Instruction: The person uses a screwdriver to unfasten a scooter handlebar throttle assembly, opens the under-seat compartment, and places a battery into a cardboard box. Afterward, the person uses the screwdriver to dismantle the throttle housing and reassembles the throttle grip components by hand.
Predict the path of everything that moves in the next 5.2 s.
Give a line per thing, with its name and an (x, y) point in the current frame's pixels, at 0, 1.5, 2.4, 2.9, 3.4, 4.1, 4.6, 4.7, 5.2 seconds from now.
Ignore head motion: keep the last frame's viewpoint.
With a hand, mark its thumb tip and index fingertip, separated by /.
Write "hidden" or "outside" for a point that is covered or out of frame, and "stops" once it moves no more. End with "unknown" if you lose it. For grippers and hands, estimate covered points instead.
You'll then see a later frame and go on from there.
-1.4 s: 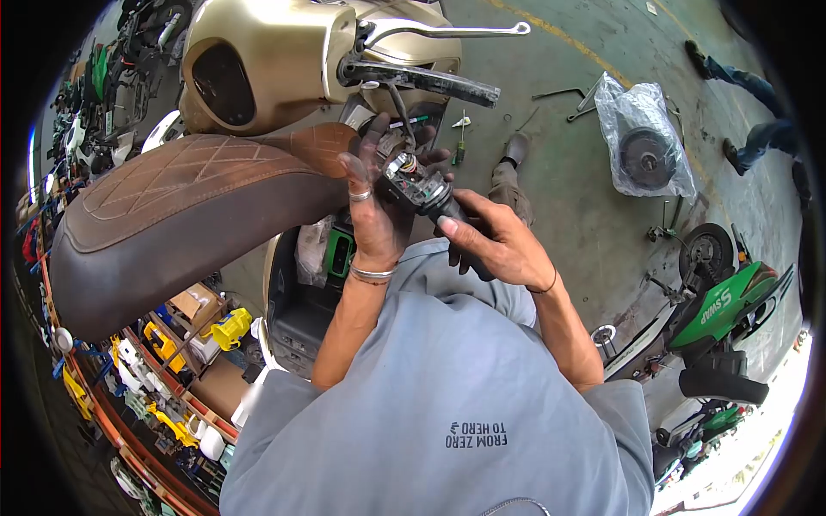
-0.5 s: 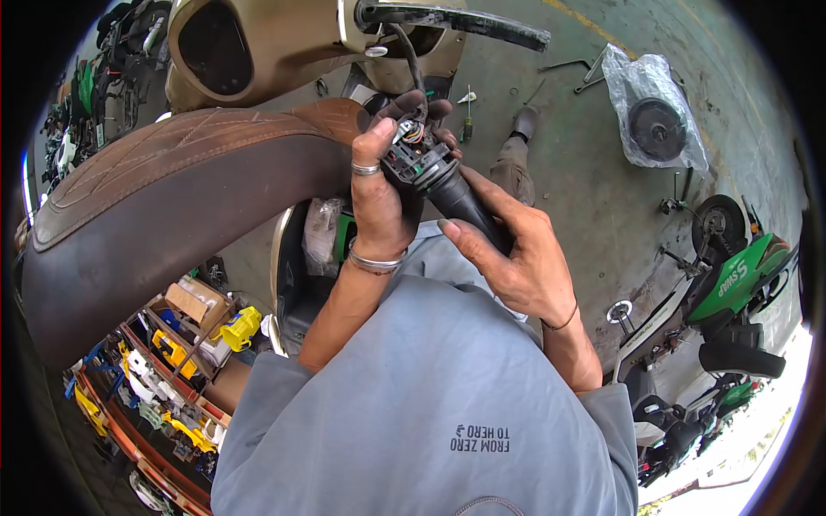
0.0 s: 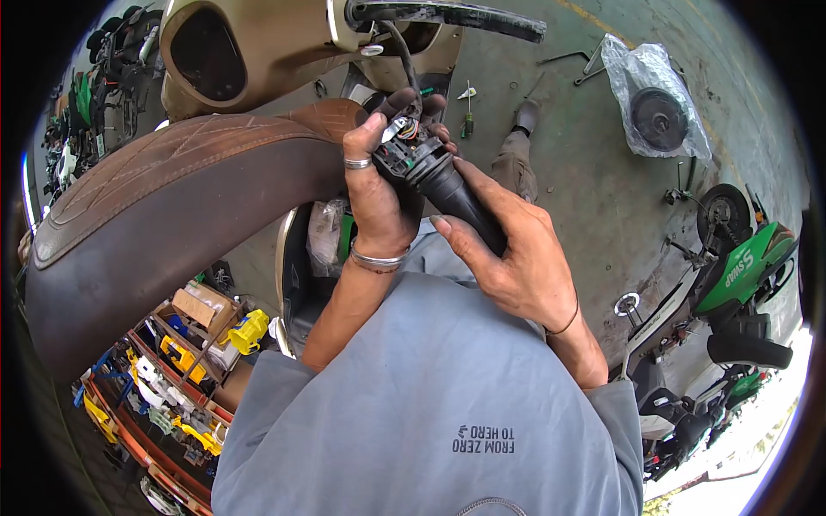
black throttle grip assembly: (445, 188) (446, 196) (437, 196) (440, 194) (441, 205) (440, 214) (436, 212) (434, 212) (466, 196)
left hand: (365, 116)/(413, 92) (376, 128)/(415, 107) (385, 145)/(414, 124) (386, 142)/(416, 121) (386, 148)/(415, 125) (381, 160)/(413, 134) (372, 156)/(406, 125) (369, 157)/(405, 124) (385, 107)/(433, 97)
right hand: (444, 227)/(462, 165) (453, 218)/(451, 186) (435, 223)/(449, 185) (439, 218)/(446, 186) (446, 216)/(435, 207) (452, 227)/(432, 212) (437, 240)/(437, 206) (433, 243)/(439, 199) (506, 188)/(464, 226)

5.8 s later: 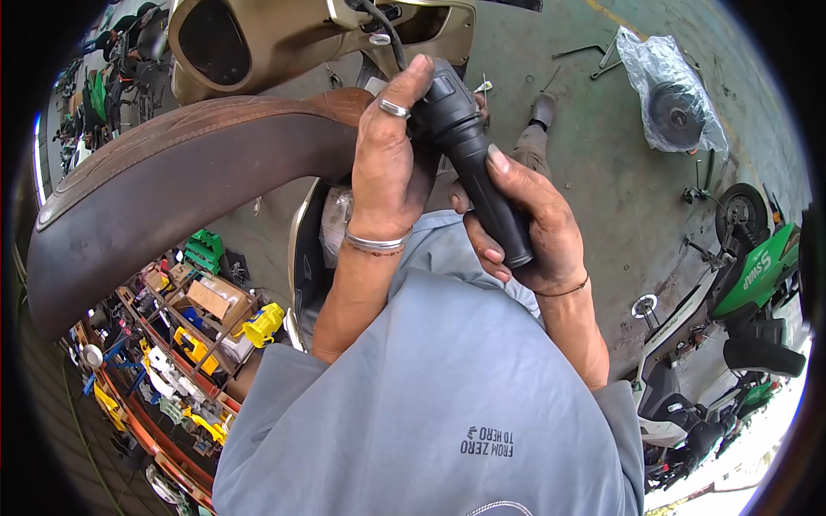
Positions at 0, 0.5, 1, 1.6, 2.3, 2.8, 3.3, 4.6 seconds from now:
black throttle grip assembly: (470, 157) (451, 155) (447, 166) (434, 160) (430, 176) (416, 154) hidden (393, 193)
long screwdriver with yellow-green handle: (487, 99) (487, 99) (487, 99) (487, 99) (487, 99) (487, 99) (485, 102) (516, 220)
left hand: (411, 65)/(447, 76) (413, 74)/(435, 76) (392, 72)/(423, 76) (406, 99)/(425, 103) (399, 111)/(409, 94) (384, 100)/(393, 82) (385, 74)/(375, 64) (337, 97)/(399, 96)
right hand: (507, 149)/(460, 171) (461, 165)/(448, 166) (475, 152)/(436, 179) (420, 176)/(444, 149) (464, 157)/(460, 160) (513, 132)/(522, 134) (482, 121)/(489, 120) (571, 285)/(582, 256)

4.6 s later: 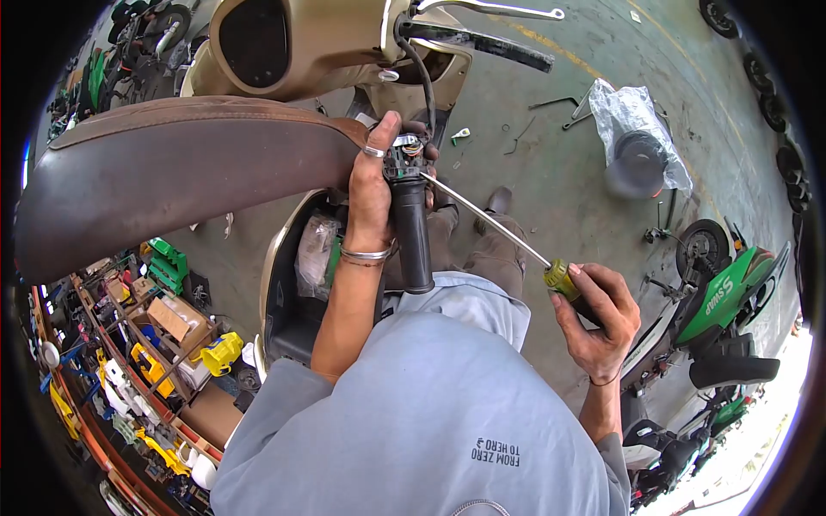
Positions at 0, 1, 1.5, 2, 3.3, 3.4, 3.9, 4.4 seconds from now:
black throttle grip assembly: (409, 213) (404, 209) (405, 210) (412, 198) (420, 198) (419, 201) (417, 210) (406, 210)
long screwdriver with yellow-green handle: (516, 241) (525, 244) (523, 244) (486, 254) (517, 227) (524, 222) (540, 209) (526, 199)
left hand: (374, 118)/(423, 128) (386, 115)/(424, 128) (397, 127)/(422, 132) (400, 127)/(417, 124) (394, 123)/(417, 118) (395, 125)/(418, 119) (406, 141)/(422, 132) (390, 128)/(426, 126)
right hand: (560, 297)/(572, 269) (577, 307)/(578, 287) (584, 306)/(576, 286) (528, 329)/(521, 313) (573, 296)/(569, 266) (584, 291)/(579, 256) (618, 270)/(601, 221) (610, 260)/(596, 210)

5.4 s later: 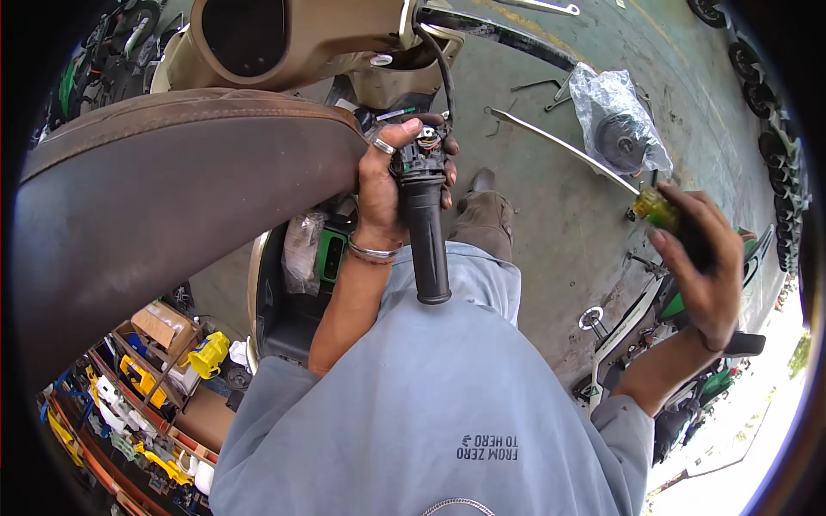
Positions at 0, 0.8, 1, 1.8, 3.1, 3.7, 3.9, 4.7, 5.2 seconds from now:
black throttle grip assembly: (423, 210) (477, 192) (478, 194) (502, 182) (487, 177) (486, 180) (483, 179) (482, 181) (481, 187)
long screwdriver with yellow-green handle: (604, 170) (522, 175) stops
left hand: (402, 122)/(438, 121) (414, 113)/(447, 112) (424, 115)/(447, 117) (451, 103)/(483, 108) (442, 93)/(459, 110) (431, 91)/(457, 107) (433, 92)/(458, 109) (435, 94)/(454, 112) (421, 97)/(449, 110)
right hand: (651, 234)/(654, 190) (490, 226)/(494, 192) (498, 227)/(491, 201) (544, 199)/(505, 187) (491, 217)/(506, 176) (517, 201)/(489, 183) (503, 209)/(490, 183) (500, 215)/(494, 187) (519, 205)/(483, 188)

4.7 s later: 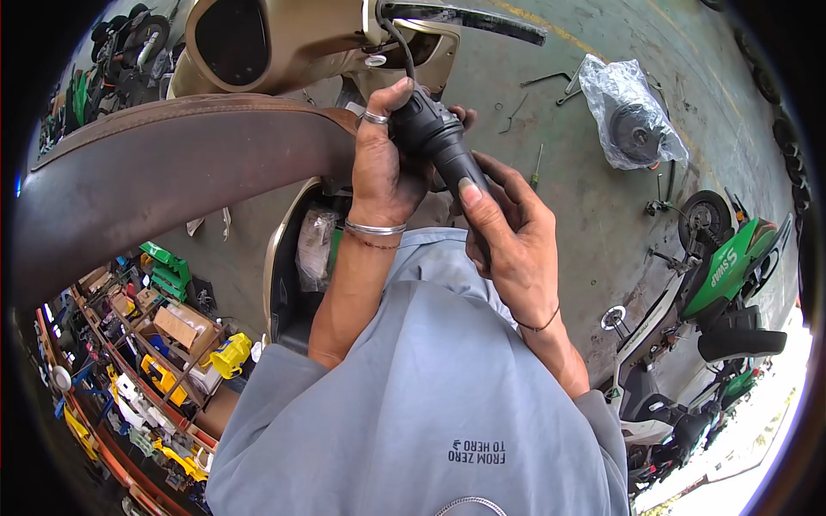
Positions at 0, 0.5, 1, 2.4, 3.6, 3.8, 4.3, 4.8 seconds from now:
black throttle grip assembly: (452, 160) (450, 167) (448, 174) (457, 171) (447, 166) (444, 161) (460, 143) (429, 156)
long screwdriver with yellow-green handle: (537, 172) (537, 172) (537, 172) (537, 172) (537, 172) (537, 172) (540, 170) (585, 190)
left hand: (396, 81)/(420, 96) (383, 85)/(413, 95) (383, 92)/(415, 103) (371, 100)/(418, 78) (429, 115)/(429, 101) (449, 119)/(421, 94) (443, 88)/(445, 76) (372, 78)/(442, 68)
right hand: (467, 192)/(469, 168) (485, 179)/(457, 169) (447, 215)/(472, 165) (508, 184)/(458, 177) (532, 188)/(536, 191) (529, 192)/(540, 192) (535, 186)/(537, 182) (618, 236)/(619, 201)

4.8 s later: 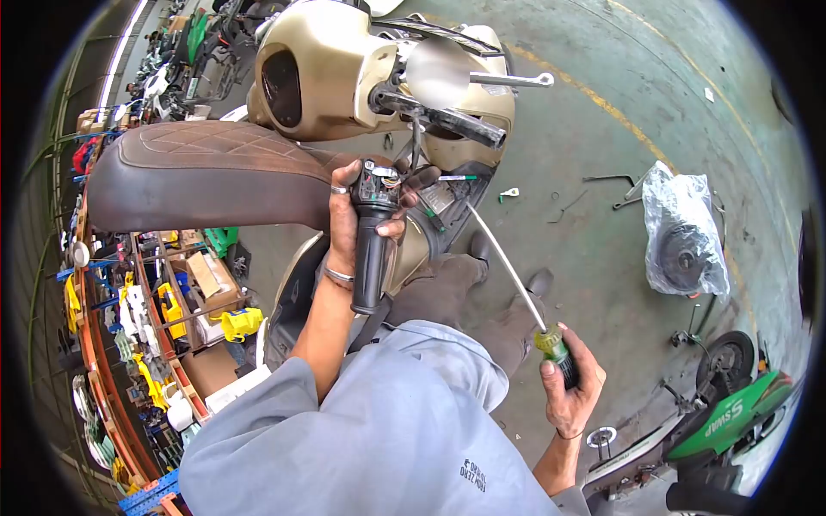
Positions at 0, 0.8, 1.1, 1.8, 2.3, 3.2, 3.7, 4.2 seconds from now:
black throttle grip assembly: (372, 235) (353, 237) (351, 238) (356, 241) (360, 235) (357, 222) (380, 230) (380, 228)
long screwdriver with yellow-green handle: (529, 304) (445, 307) (445, 306) (449, 317) (435, 303) (441, 290) (488, 255) (455, 227)
left hand: (348, 161)/(406, 162) (330, 165)/(380, 162) (330, 165)/(377, 164) (334, 170)/(377, 166) (332, 164)/(368, 163) (332, 148)/(373, 149) (346, 157)/(381, 153) (346, 156)/(381, 151)
right hand: (540, 360)/(562, 326) (450, 371)/(475, 331) (447, 373)/(471, 336) (441, 387)/(470, 347) (426, 367)/(452, 335) (432, 351)/(459, 319) (407, 316)/(448, 302) (383, 301)/(432, 286)

